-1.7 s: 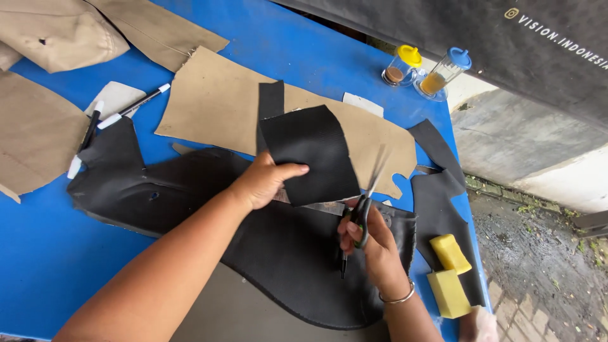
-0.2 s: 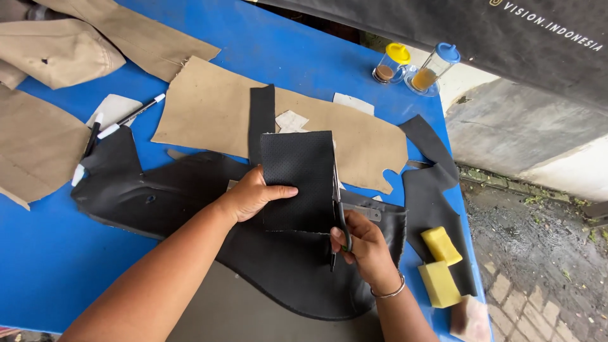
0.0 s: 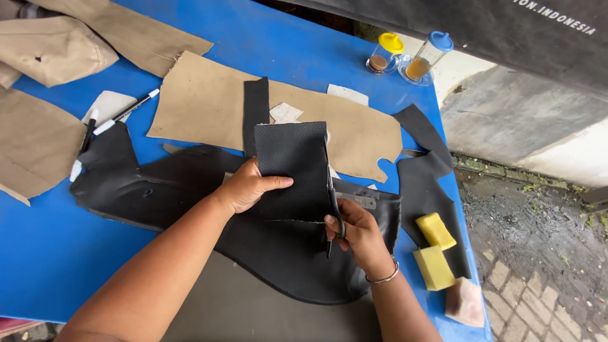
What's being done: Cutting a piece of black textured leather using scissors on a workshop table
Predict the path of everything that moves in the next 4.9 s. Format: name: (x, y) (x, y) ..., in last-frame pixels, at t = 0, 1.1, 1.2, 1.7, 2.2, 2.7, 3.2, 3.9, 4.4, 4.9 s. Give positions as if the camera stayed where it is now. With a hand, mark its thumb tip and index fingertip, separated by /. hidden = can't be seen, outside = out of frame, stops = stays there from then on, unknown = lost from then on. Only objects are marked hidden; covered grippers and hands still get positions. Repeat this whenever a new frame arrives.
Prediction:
black textured leather rectangle: (294, 172) (283, 186) (282, 190) (277, 202) (277, 207) (275, 210) (274, 211) (285, 210) (309, 174) (270, 148)
black-handled scissors: (333, 192) (326, 187) (326, 189) (327, 203) (329, 200) (328, 203) (325, 200) (348, 178) (359, 180) (318, 186)
left hand: (292, 182)/(291, 158) (278, 169)/(285, 164) (282, 177)/(286, 173) (281, 175)/(288, 174) (282, 182)/(286, 183) (283, 187)/(289, 186) (285, 187)/(289, 189) (280, 162)/(293, 188) (307, 192)/(295, 197) (268, 160)/(272, 144)
right hand: (326, 216)/(323, 209) (327, 210)/(317, 206) (332, 212)/(323, 209) (330, 227)/(324, 221) (341, 230)/(331, 223) (332, 228)/(325, 219) (330, 226)/(324, 217) (326, 204)/(335, 187) (326, 197)/(338, 188) (320, 214)/(312, 205)

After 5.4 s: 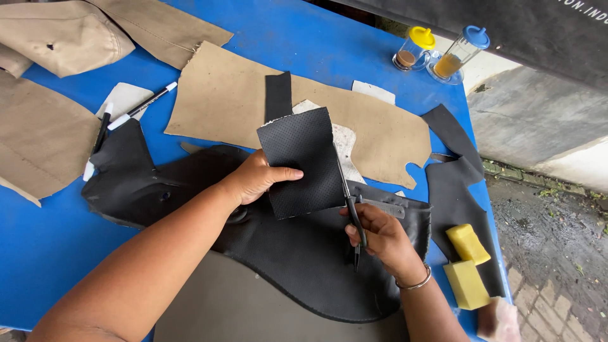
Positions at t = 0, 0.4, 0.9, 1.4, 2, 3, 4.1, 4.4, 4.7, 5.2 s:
black textured leather rectangle: (303, 162) (302, 167) (308, 175) (310, 184) (311, 187) (300, 206) (301, 217) (305, 229) (340, 191) (335, 172)
black-handled scissors: (348, 198) (350, 192) (349, 194) (351, 195) (353, 193) (374, 205) (351, 218) (375, 196) (402, 182) (386, 186)
left hand: (300, 176)/(303, 150) (301, 181)/(305, 147) (304, 187)/(309, 157) (307, 193)/(312, 169) (310, 196)/(313, 167) (306, 173)/(311, 168) (313, 196)/(319, 190) (324, 201)/(329, 195) (332, 224)/(339, 206) (331, 196)/(331, 178)
right hand: (348, 229)/(340, 214) (349, 223)/(343, 212) (347, 227)/(347, 228) (348, 228)/(345, 222) (348, 224)/(345, 214) (380, 238)/(367, 223) (360, 245)/(351, 225) (345, 238)/(352, 197) (366, 207)/(375, 195) (353, 209)/(365, 199)

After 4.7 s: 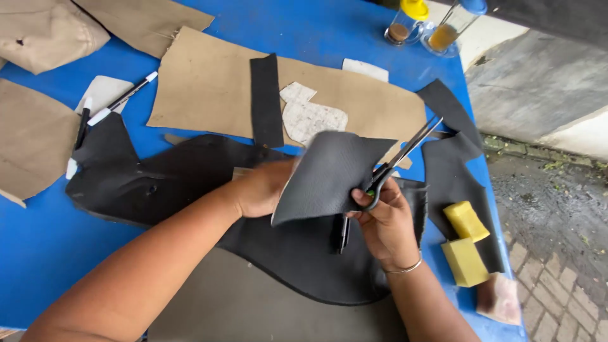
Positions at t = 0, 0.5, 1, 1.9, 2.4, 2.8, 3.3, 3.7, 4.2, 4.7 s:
black textured leather rectangle: (328, 178) (323, 159) (281, 121) (281, 125) (266, 117) (277, 110) (273, 120) (295, 127) (282, 121) (285, 125)
black-handled scissors: (391, 164) (376, 170) (335, 177) (341, 168) (320, 157) (333, 157) (332, 162) stops
left hand: (320, 212)/(328, 193) (319, 183)/(319, 165) (298, 154)/(293, 154) (300, 156)/(302, 157) (288, 147)/(286, 146) (297, 143)/(300, 149) (292, 150)/(285, 146) (303, 152)/(300, 143) (302, 150)/(292, 129) (305, 154)/(297, 129)
right hand: (355, 192)/(365, 179) (343, 195)/(355, 184) (328, 210)/(324, 198) (335, 201)/(330, 195) (310, 185)/(309, 185) (320, 188)/(318, 185) (322, 189)/(315, 186) (320, 190)/(317, 187) (321, 193)/(316, 190) (322, 194)/(318, 190)

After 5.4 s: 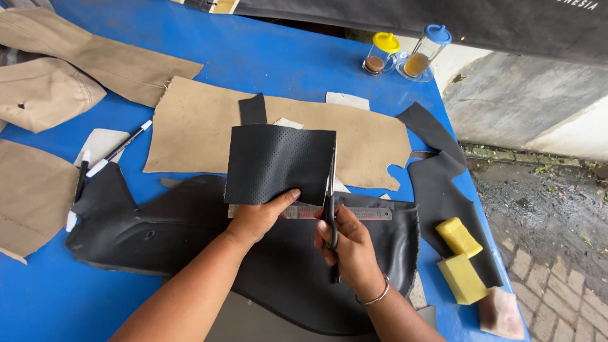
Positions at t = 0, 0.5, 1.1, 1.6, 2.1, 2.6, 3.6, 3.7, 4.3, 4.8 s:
black textured leather rectangle: (281, 165) (287, 168) (299, 177) (281, 168) (279, 166) (282, 167) (289, 176) (289, 176) (296, 184) (302, 196)
black-handled scissors: (331, 193) (337, 192) (360, 181) (335, 201) (327, 200) (329, 199) (332, 196) (333, 197) (336, 194) (341, 188)
left hand: (296, 191)/(288, 165) (301, 189)/(297, 168) (295, 187)/(290, 169) (279, 171)/(266, 155) (284, 171)/(263, 151) (287, 175)/(265, 154) (294, 186)/(276, 159) (294, 186)/(277, 160) (299, 192)/(284, 161) (304, 203)/(292, 167)
right hand: (320, 223)/(317, 219) (325, 218)/(323, 213) (348, 208)/(344, 202) (336, 226)/(331, 230) (326, 224)/(323, 224) (327, 221)/(322, 220) (326, 219)/(323, 214) (327, 220)/(324, 214) (330, 217)/(327, 210) (336, 212)/(333, 207)

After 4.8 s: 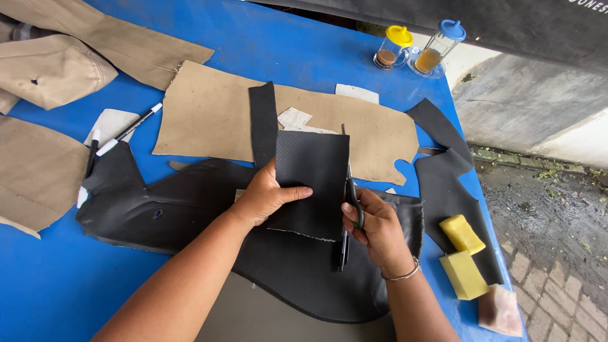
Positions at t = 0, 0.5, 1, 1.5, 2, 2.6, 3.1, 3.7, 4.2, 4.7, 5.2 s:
black textured leather rectangle: (310, 185) (309, 215) (311, 234) (306, 242) (330, 188) (291, 154) (294, 161) (293, 155) (292, 155) (296, 159) (303, 167)
black-handled scissors: (350, 180) (372, 197) (371, 222) (364, 189) (395, 179) (343, 184) (338, 191) (339, 191) (337, 188) (339, 186) (343, 184)
left hand: (312, 192)/(302, 157) (309, 211)/(315, 181) (312, 233)/(325, 199) (307, 243)/(325, 213) (307, 169)/(332, 178) (292, 162)/(287, 146) (298, 169)/(287, 147) (293, 159)/(282, 138) (290, 158)/(280, 138) (293, 163)/(284, 145) (299, 170)/(291, 151)
right hand: (343, 203)/(341, 198) (381, 227)/(375, 225) (373, 240)/(367, 232) (364, 217)/(358, 211) (359, 192)/(370, 185) (329, 210)/(333, 204) (341, 216)/(331, 216) (342, 216)/(334, 213) (335, 214)/(332, 210) (335, 211)/(332, 206) (338, 209)/(333, 202)

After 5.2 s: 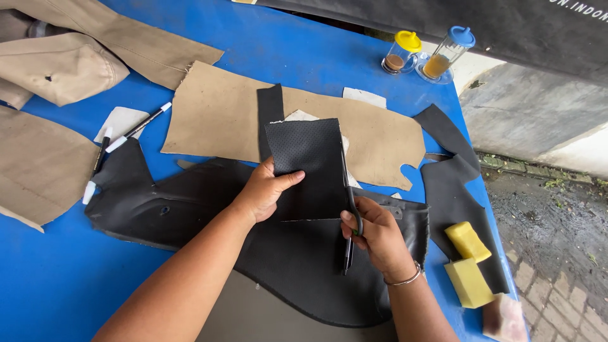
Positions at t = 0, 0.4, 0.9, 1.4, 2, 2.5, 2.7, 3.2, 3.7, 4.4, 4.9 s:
black textured leather rectangle: (309, 170) (312, 175) (319, 193) (320, 220) (323, 223) (321, 223) (325, 225) (329, 231) (332, 175) (302, 158) (299, 158)
black-handled scissors: (349, 188) (352, 186) (363, 182) (376, 218) (371, 216) (366, 218) (370, 222) (390, 184) (399, 184) (352, 195) (345, 193)
left hand: (305, 173)/(297, 153) (309, 178)/(303, 156) (318, 194)/(316, 173) (320, 196)/(319, 191) (322, 202)/(323, 195) (323, 202)/(322, 200) (316, 204)/(314, 203) (328, 212)/(328, 209) (321, 213)/(327, 207) (300, 173)/(296, 151) (301, 171)/(293, 150)
right hand: (343, 212)/(338, 206) (347, 210)/(343, 205) (357, 208)/(354, 203) (394, 249)/(381, 241) (379, 248)/(369, 236) (375, 247)/(365, 233) (373, 246)/(364, 232) (366, 223)/(367, 191) (359, 197)/(377, 187) (357, 224)/(344, 215) (347, 223)/(343, 218)

